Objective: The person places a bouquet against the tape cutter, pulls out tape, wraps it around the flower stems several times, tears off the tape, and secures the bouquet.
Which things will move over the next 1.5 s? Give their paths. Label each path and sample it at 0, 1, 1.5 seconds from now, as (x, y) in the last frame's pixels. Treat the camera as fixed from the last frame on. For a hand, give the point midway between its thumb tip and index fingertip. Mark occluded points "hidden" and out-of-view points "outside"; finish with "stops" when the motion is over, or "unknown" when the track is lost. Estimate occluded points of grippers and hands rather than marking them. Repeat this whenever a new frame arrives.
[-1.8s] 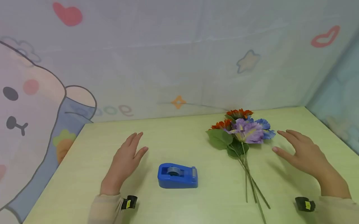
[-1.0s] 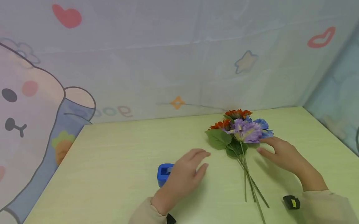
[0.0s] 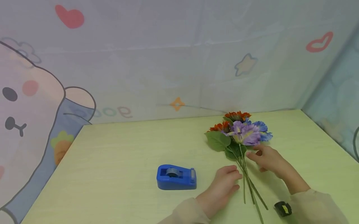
left hand: (240, 166) (246, 172) unknown
right hand: (248, 147) (241, 153) (241, 155)

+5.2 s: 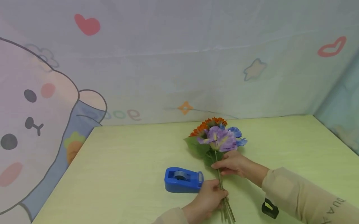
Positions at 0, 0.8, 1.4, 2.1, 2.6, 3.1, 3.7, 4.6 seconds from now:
artificial flower bouquet: (216, 149) (212, 151) (211, 151) stops
left hand: (230, 185) (225, 186) (222, 189) (219, 191) (214, 194) (212, 192) (201, 172) (191, 168)
right hand: (218, 160) (214, 162) (212, 163) (213, 164) (211, 163) (215, 167) (217, 168) (204, 163)

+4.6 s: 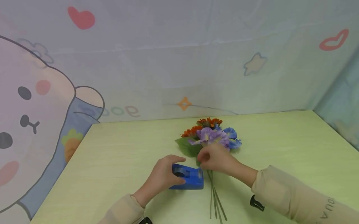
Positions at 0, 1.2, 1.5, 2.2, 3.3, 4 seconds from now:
right hand: (203, 160) (195, 170) (194, 169) (192, 168) (193, 167) (209, 166)

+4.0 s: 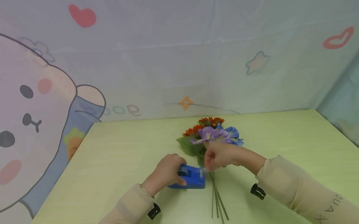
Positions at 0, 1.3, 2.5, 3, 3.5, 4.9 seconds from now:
artificial flower bouquet: (209, 146) (209, 146) (209, 149) (209, 149) (210, 149) (219, 146)
left hand: (190, 170) (191, 169) (218, 185) (225, 184) (227, 180) (227, 176)
right hand: (210, 165) (219, 167) (217, 169) (217, 169) (219, 168) (226, 166)

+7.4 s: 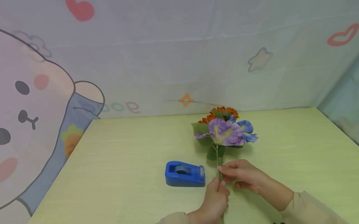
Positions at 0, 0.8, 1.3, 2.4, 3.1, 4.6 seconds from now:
artificial flower bouquet: (220, 144) (218, 144) (217, 144) (214, 144) (213, 144) (209, 144)

